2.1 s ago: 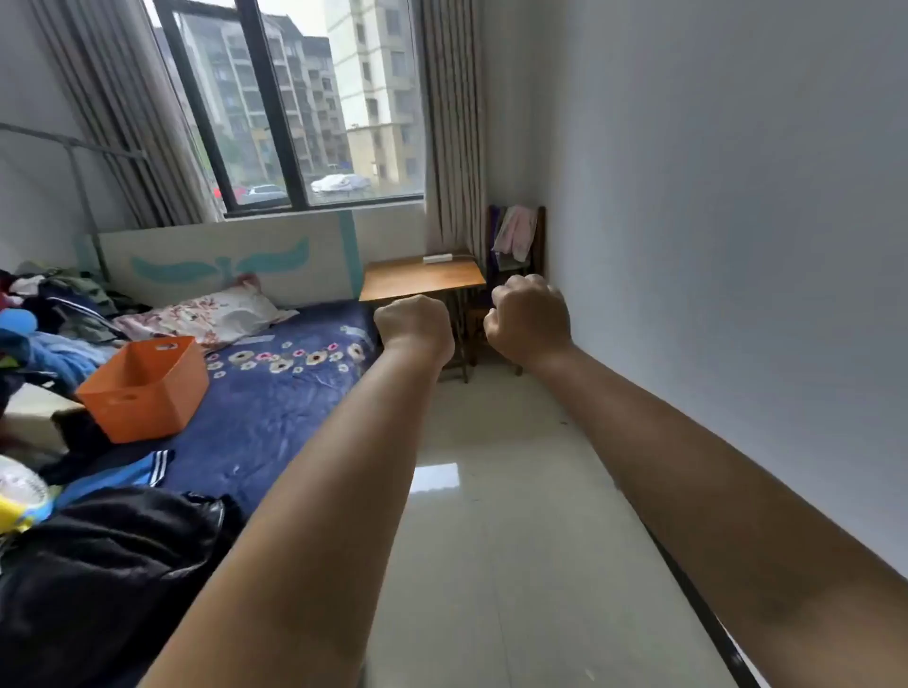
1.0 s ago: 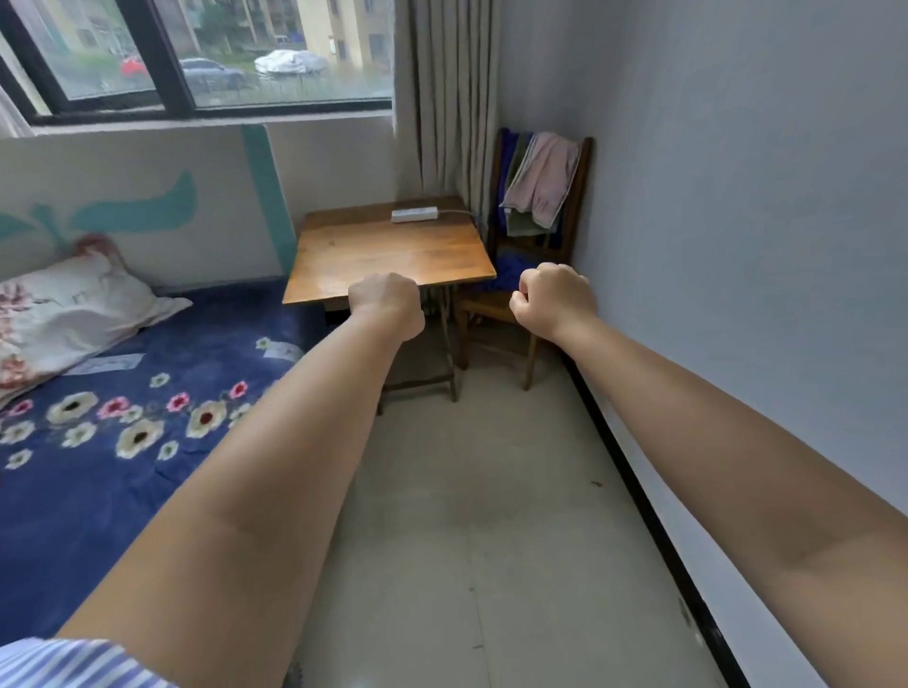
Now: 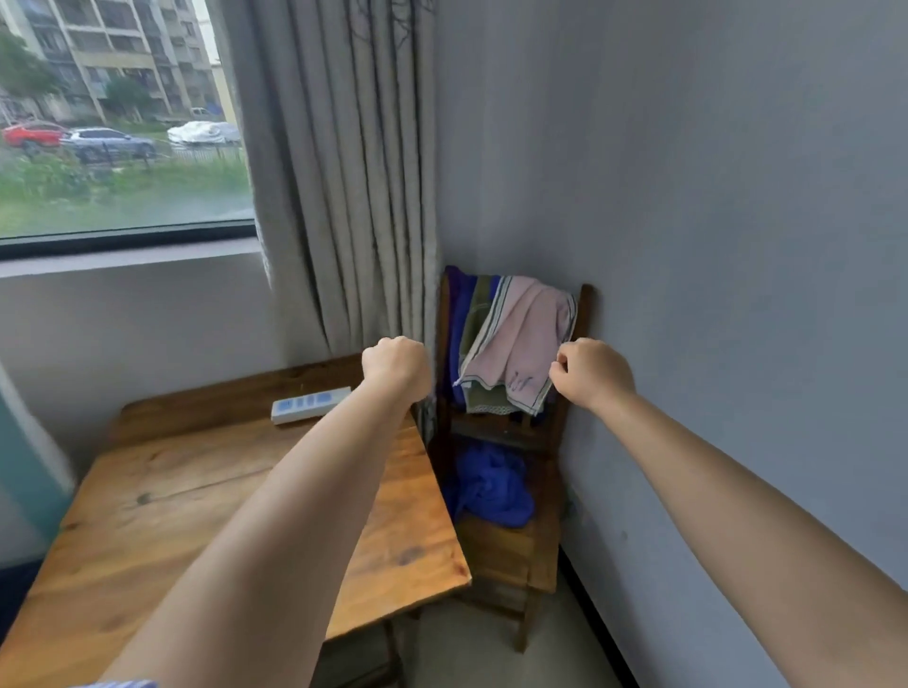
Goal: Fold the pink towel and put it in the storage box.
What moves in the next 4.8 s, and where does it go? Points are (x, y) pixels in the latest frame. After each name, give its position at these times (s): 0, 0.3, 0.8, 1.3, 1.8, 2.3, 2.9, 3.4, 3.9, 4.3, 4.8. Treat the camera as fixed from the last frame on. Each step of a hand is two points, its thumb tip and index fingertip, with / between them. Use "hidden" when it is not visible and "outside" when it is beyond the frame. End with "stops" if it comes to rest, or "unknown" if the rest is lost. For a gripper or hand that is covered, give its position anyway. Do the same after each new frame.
pink towel with striped edges: (516, 340) (516, 340) (535, 332) (531, 336) (533, 311) (519, 309) (406, 233) (218, 413) (134, 397) (150, 496) (172, 526)
left hand: (416, 366)/(413, 364) (467, 298)/(464, 299) (519, 281)/(507, 276) (512, 277)/(509, 285) (506, 244)/(504, 253) (479, 237)/(479, 248) (318, 157)/(317, 170) (74, 336)/(82, 350) outside (47, 531)/(36, 542) (78, 572)/(70, 588)
right hand: (557, 358)/(564, 363) (566, 297)/(571, 305) (561, 286)/(557, 280) (557, 284)/(553, 290) (572, 259)/(569, 259) (571, 257)/(569, 264) (443, 165)/(437, 165) (265, 307)/(258, 308) (156, 319)/(148, 320) (191, 511)/(173, 506) (209, 531)/(225, 523)

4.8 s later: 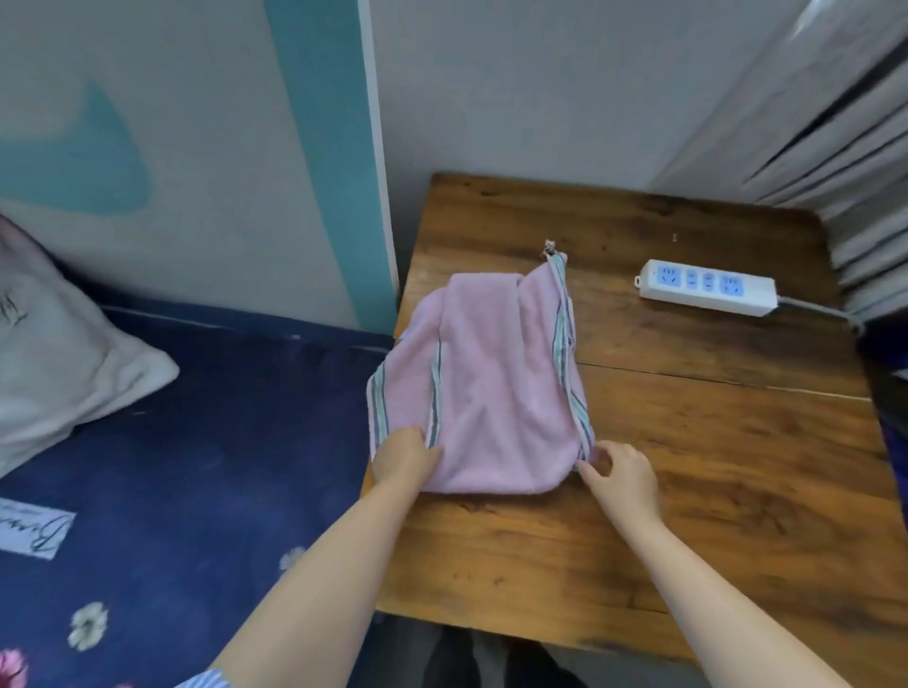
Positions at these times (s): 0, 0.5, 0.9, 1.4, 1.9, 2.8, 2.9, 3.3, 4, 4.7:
pink towel with striped edges: (485, 383) (492, 380) (540, 294) (615, 228) (547, 430) (536, 428) (536, 425) (542, 431) (536, 427) (546, 410)
left hand: (432, 444)/(423, 455) (390, 403)/(388, 413) (416, 165)/(418, 172) (371, 179)/(378, 206) (405, 513)/(410, 512) (470, 315)/(466, 317) (473, 311)/(468, 306) (486, 343)/(474, 341) (448, 312)/(453, 318) (487, 306)/(492, 302)
right hand: (581, 463)/(591, 453) (620, 417)/(610, 419) (749, 168)/(728, 192) (862, 120)/(827, 140) (673, 533)/(669, 527) (608, 325)/(607, 310) (612, 322)/(609, 315) (644, 361)/(629, 372) (641, 342)/(635, 339) (646, 338)/(635, 339)

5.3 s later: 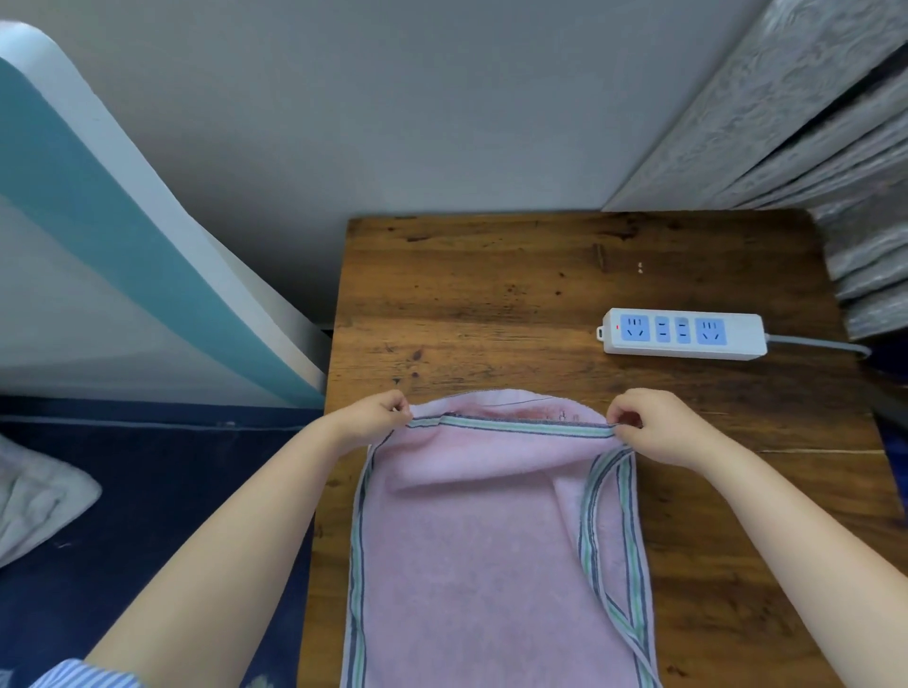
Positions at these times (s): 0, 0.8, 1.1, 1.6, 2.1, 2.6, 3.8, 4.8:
pink towel with striped edges: (494, 546) (498, 538) (498, 555) (482, 572) (464, 614) (477, 615) (485, 604) (557, 532)
left hand: (413, 411)/(408, 422) (412, 420)/(409, 411) (401, 439)/(394, 426) (342, 448)/(323, 470) (338, 492)/(315, 520) (356, 507)/(337, 529) (226, 359)/(249, 340) (78, 168)/(150, 175)
right hand: (610, 426)/(602, 432) (603, 399)/(589, 393) (603, 400)/(597, 397) (572, 408)/(557, 410) (541, 534)/(528, 531) (530, 489)/(520, 487) (832, 500)/(806, 447) outside

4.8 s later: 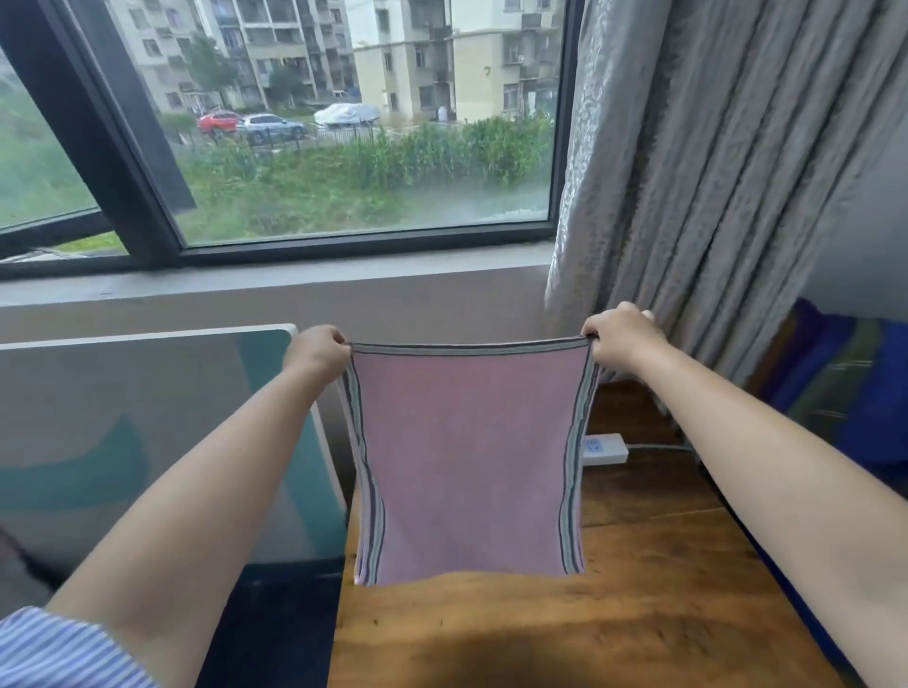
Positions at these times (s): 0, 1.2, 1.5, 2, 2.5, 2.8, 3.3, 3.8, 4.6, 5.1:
pink towel with striped edges: (468, 461) (472, 562) (475, 598) (475, 601) (478, 597) (479, 594) (479, 595) (473, 551) (474, 610) (477, 623)
left hand: (339, 346)/(344, 351) (356, 669)/(356, 686) outside (393, 543)/(389, 547) (381, 500)/(378, 500) (379, 499)/(376, 503) (394, 504)/(394, 494) (381, 471)/(382, 474) (364, 655)/(367, 654) outside/(371, 685)
right hand: (598, 335)/(579, 331) (594, 667)/(583, 655) outside (544, 520)/(548, 524) (550, 492)/(556, 486) (555, 488)/(556, 482) (542, 495)/(533, 470) (551, 458)/(550, 456) (628, 674)/(603, 659) outside

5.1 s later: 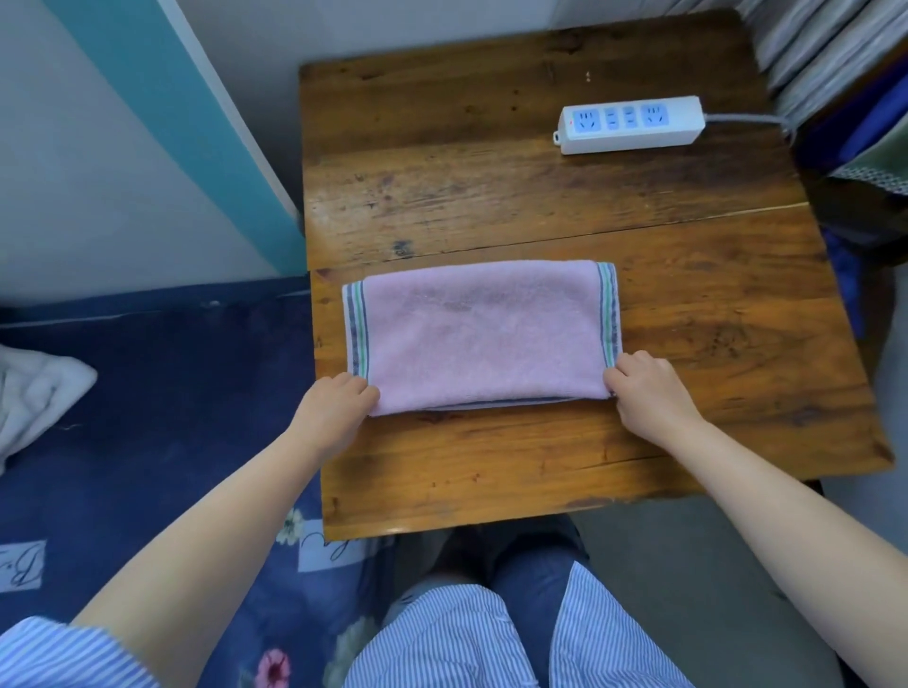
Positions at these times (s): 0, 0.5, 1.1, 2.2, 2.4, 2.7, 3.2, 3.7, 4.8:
pink towel with striped edges: (485, 336) (484, 334) (488, 333) (435, 331) (408, 324) (407, 332) (411, 328) (406, 338) (406, 328)
left hand: (354, 400)/(367, 393) (439, 301)/(433, 273) (406, 297)/(373, 261) (373, 358)/(370, 328) (322, 387)/(317, 361) (303, 393)/(311, 376) (365, 375)/(355, 388) (340, 373)/(342, 336) (375, 401)/(371, 386)
right hand: (638, 396)/(625, 390) (483, 299)/(477, 265) (586, 308)/(610, 279) (480, 311)/(474, 304) (397, 333)/(395, 332) (387, 340)/(376, 330) (442, 388)/(432, 361) (423, 349)/(410, 324) (447, 388)/(449, 389)

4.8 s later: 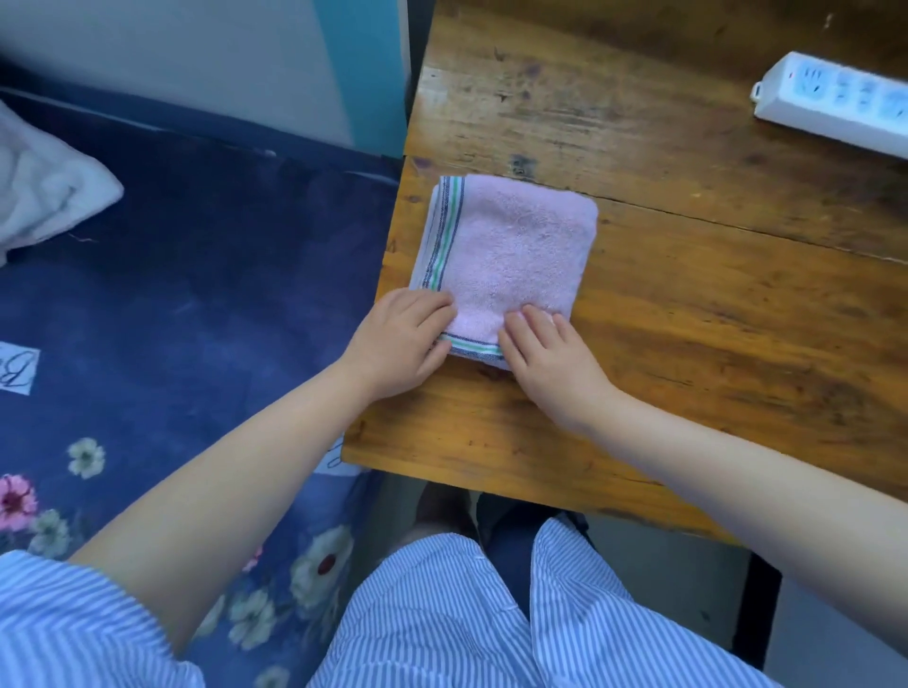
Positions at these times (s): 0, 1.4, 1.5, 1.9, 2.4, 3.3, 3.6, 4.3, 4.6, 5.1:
pink towel with striped edges: (504, 267) outside outside outside outside outside outside outside outside outside
left hand: (445, 339)/(440, 319) outside outside outside outside outside outside outside outside outside
right hand: (527, 351)/(523, 352) outside outside outside outside outside outside outside outside outside

